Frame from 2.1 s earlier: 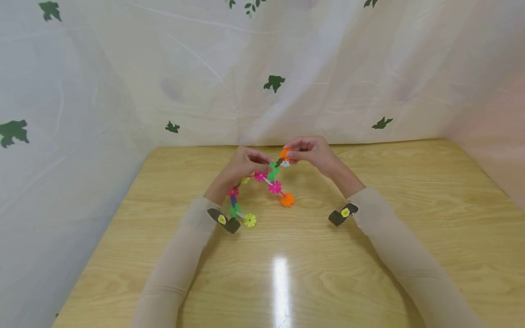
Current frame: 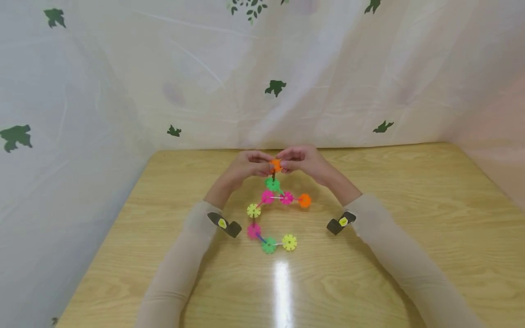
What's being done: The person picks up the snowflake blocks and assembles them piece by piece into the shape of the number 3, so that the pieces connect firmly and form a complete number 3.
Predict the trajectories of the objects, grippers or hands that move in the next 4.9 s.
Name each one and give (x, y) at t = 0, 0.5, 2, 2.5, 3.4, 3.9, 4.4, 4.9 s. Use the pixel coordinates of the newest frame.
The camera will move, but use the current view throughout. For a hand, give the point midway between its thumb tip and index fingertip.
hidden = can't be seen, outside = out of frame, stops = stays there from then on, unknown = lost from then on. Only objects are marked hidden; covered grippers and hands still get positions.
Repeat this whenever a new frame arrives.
multicolored snowflake block assembly: (267, 197) (253, 195) (255, 196) (256, 196) (255, 197) (264, 196) (260, 197) (260, 196)
green snowflake block: hidden (269, 183) (280, 164) (280, 164) (281, 166) (284, 165) stops
left hand: (273, 164) (261, 163) (268, 164) (269, 164) (271, 166) stops
right hand: (280, 161) (278, 171) (281, 163) (281, 164) (281, 168) (279, 175) (284, 167) (286, 166)

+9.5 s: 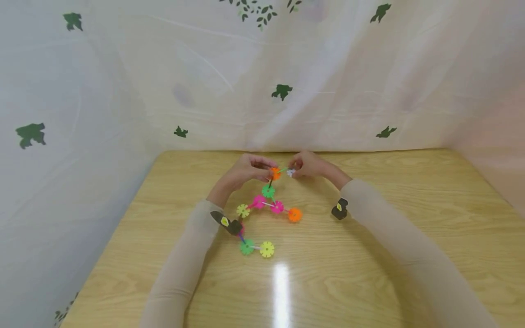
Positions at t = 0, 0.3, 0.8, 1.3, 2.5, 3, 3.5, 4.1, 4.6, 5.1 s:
multicolored snowflake block assembly: (259, 202) (259, 202) (260, 200) (261, 199) (263, 201) (268, 197) (271, 198) (268, 206) (265, 212) (264, 213)
green snowflake block: (283, 169) (284, 170) (284, 168) (284, 167) (287, 170) (286, 164) (287, 163) (281, 168) (275, 174) (272, 175)
white snowflake block: (290, 172) (295, 176) (294, 161) (293, 162) (295, 165) (293, 160) (293, 158) (287, 164) (283, 169) (279, 168)
left hand: (275, 171) (275, 171) (276, 168) (276, 168) (279, 170) (278, 165) (279, 165) (283, 162) (279, 166) (276, 167)
right hand: (292, 173) (296, 175) (295, 160) (295, 161) (296, 164) (296, 160) (297, 157) (291, 162) (290, 165) (303, 158)

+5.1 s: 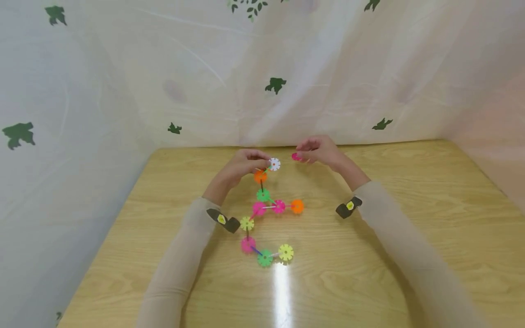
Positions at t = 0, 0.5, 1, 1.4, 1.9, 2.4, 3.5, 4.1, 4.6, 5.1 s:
multicolored snowflake block assembly: (259, 210) (259, 209) (260, 207) (259, 207) (260, 206) (264, 209) (272, 210) (256, 207) stops
pink snowflake block: (296, 157) (296, 157) (296, 166) (288, 162) (285, 161) (284, 163) (285, 160) (276, 162) stops
orange snowflake block: hidden hidden (271, 169) (271, 169) (271, 169) (271, 169) (271, 169) (271, 169) (271, 169) (282, 171)
right hand: (298, 153) (298, 157) (297, 166) (289, 163) (287, 162) (286, 163) (284, 161) (286, 160) (275, 165) (283, 172)

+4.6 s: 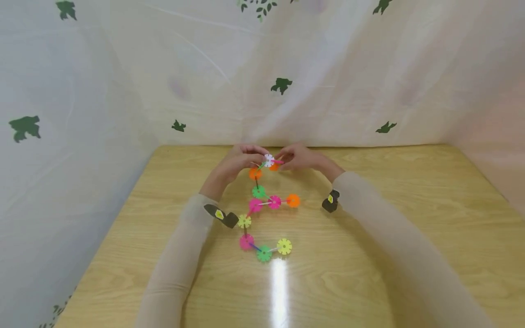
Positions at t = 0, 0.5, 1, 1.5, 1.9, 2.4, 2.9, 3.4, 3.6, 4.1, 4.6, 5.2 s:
multicolored snowflake block assembly: (255, 206) (258, 208) (259, 208) (258, 208) (259, 207) (261, 209) (260, 208) (266, 206) (266, 206) (267, 208) (267, 208) (274, 197)
green snowflake block: (262, 167) (265, 169) (265, 170) (266, 169) (266, 169) (267, 170) (267, 170) (269, 166) (269, 166) (270, 168) (271, 168) (280, 159)
white snowflake block: (269, 160) (273, 163) (273, 163) (273, 163) (273, 164) (274, 163) (275, 163) (275, 158) (274, 159) (276, 161) (276, 160) (287, 153)
pink snowflake block: (279, 161) (282, 164) (282, 164) (283, 164) (282, 165) (282, 164) (283, 163) (283, 159) (283, 159) (284, 161) (285, 161) (295, 155)
orange snowflake block: (275, 168) (286, 172) (294, 164) (293, 164) (292, 165) (292, 164) (291, 164) (292, 160) (292, 160) (294, 161) (295, 160) (306, 156)
right hand: (278, 165) (286, 172) (294, 162) (295, 163) (293, 164) (293, 162) (292, 161) (294, 158) (294, 158) (295, 158) (295, 158) (306, 155)

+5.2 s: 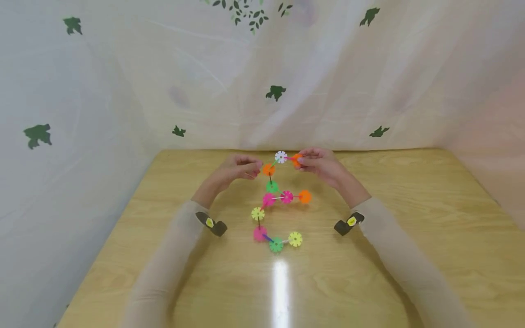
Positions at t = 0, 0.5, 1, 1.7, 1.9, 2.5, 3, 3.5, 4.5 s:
multicolored snowflake block assembly: (269, 200) (272, 190) (273, 186) (274, 186) (275, 186) (278, 187) (277, 185) stops
green snowflake block: (275, 163) (281, 155) (285, 152) (298, 161) (301, 164) (307, 172) (311, 177) (312, 180) (316, 183)
white snowflake block: (281, 157) (289, 151) (293, 148) (306, 160) (309, 164) (315, 173) (318, 181) (319, 184) (322, 188)
pink snowflake block: (290, 159) (297, 152) (301, 151) (313, 164) (316, 168) (320, 178) (322, 186) (322, 190) (322, 195)
orange snowflake block: (298, 160) (305, 156) (309, 154) (320, 169) (322, 174) (325, 184) (325, 194) (323, 198) (323, 202)
left hand: (261, 167) (258, 195) (257, 195) (257, 186) (259, 185) (263, 183) (265, 178) (253, 175) (248, 196)
right hand: (300, 159) (307, 153) (310, 151) (321, 169) (324, 173) (327, 185) (326, 195) (330, 193) (324, 187)

